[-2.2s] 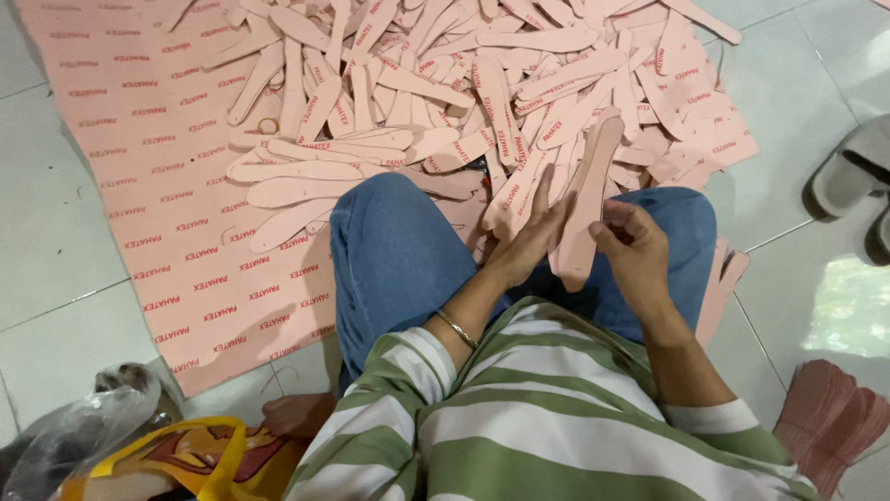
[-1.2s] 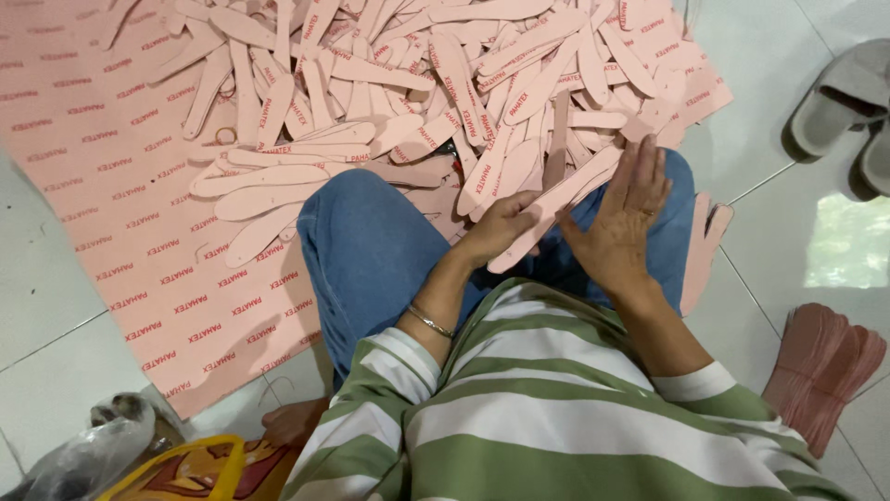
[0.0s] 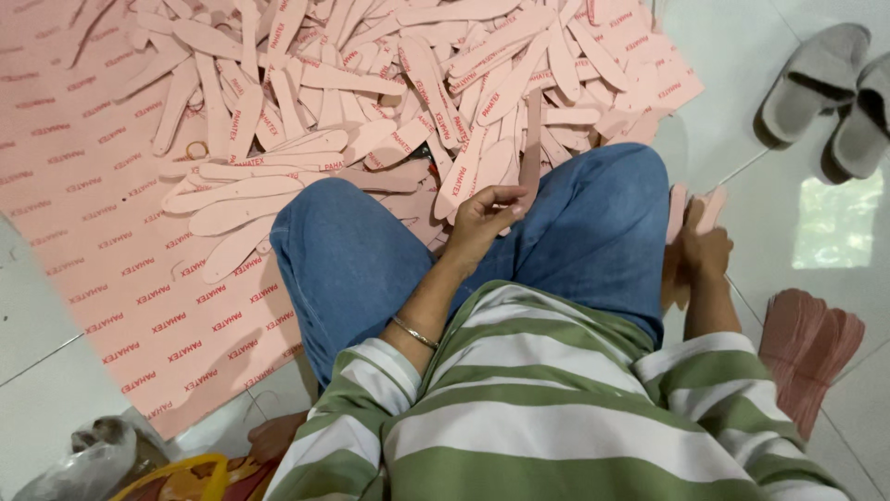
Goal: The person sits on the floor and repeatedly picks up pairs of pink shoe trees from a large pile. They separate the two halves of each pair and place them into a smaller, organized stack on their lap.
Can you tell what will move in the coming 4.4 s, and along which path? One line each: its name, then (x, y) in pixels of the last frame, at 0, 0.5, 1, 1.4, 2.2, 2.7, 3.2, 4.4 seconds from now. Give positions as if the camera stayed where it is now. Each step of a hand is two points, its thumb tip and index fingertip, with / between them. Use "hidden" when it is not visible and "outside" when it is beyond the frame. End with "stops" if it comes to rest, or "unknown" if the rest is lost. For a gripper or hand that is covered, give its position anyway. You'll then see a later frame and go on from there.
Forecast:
stack of pink insole-shaped pieces: (702, 237) (738, 207) (735, 240) (776, 203) (672, 237) (610, 249) (595, 239) hidden
left hand: (520, 208)/(524, 194) (521, 207)/(523, 197) (512, 215)/(516, 201) (517, 209)/(520, 196) (510, 211)/(514, 197) (501, 211)/(506, 200) (499, 213)/(504, 200) (520, 231)/(532, 217)
right hand: (694, 204)/(707, 236) (689, 200)/(700, 201) (679, 200)/(696, 193) (714, 174)/(718, 178) (660, 227)/(687, 239) (643, 238)/(683, 245) (656, 226)/(667, 237) (661, 183)/(676, 168)

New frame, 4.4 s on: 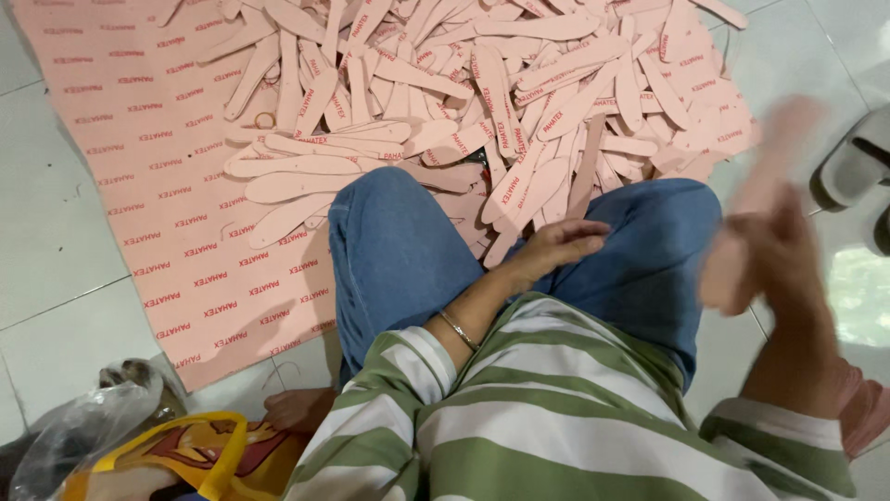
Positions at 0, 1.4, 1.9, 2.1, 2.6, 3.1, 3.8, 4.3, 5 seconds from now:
stack of pink insole-shaped pieces: (758, 202) (528, 207) (554, 244) (536, 209) (528, 189) (774, 209) (718, 238) stops
left hand: (594, 244)/(604, 233) (536, 198)/(551, 214) (582, 257)/(577, 259) (549, 200)/(562, 203) (540, 187)/(545, 172) (521, 226)/(508, 168) (453, 53)/outside (381, 25)/(357, 2) (391, 33)/(382, 26)
right hand: (739, 221)/(754, 209) (538, 258)/(549, 211) (604, 240)/(578, 177) (568, 246)/(587, 173) (540, 240)/(553, 195) (734, 233)/(759, 243) (711, 142)/(739, 126) (591, 105)/(602, 81) (623, 90)/(629, 77)

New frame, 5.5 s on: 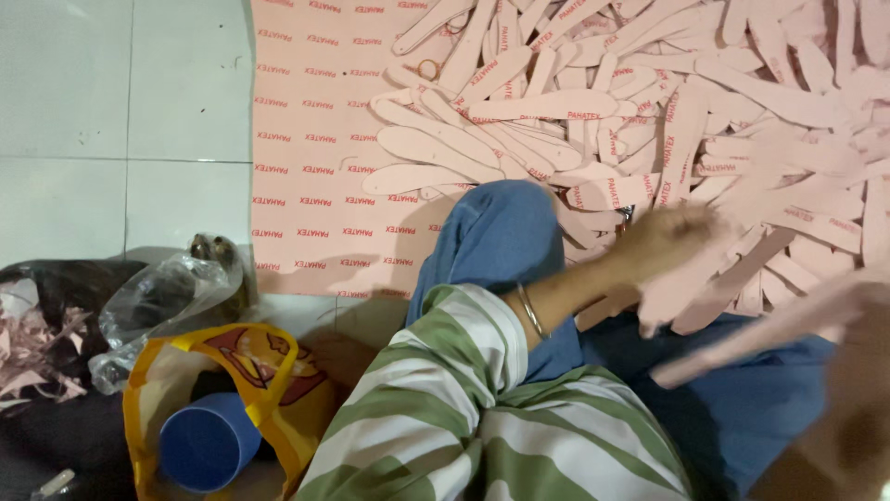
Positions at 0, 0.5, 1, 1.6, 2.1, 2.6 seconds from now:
pink insole-shaped piece: (709, 244) (664, 254) (649, 254) (632, 262) (653, 271) (783, 288)
pink insole-shaped piece: (772, 327) (696, 260) (680, 270) (664, 275) (684, 289) (813, 316)
pink insole-shaped piece: (438, 153) (438, 153) (438, 153) (438, 153) (437, 157) (691, 189)
left hand: (720, 230)/(723, 222) (680, 247)/(679, 247) (648, 214)/(647, 209) (421, 146)/(436, 111) (426, 164)/(420, 142) (633, 202)/(602, 187)
right hand: (849, 297)/(865, 279) (668, 274)/(664, 252) (648, 285)/(643, 271) (632, 292)/(625, 285) (653, 306)/(647, 298) (766, 323)/(760, 300)

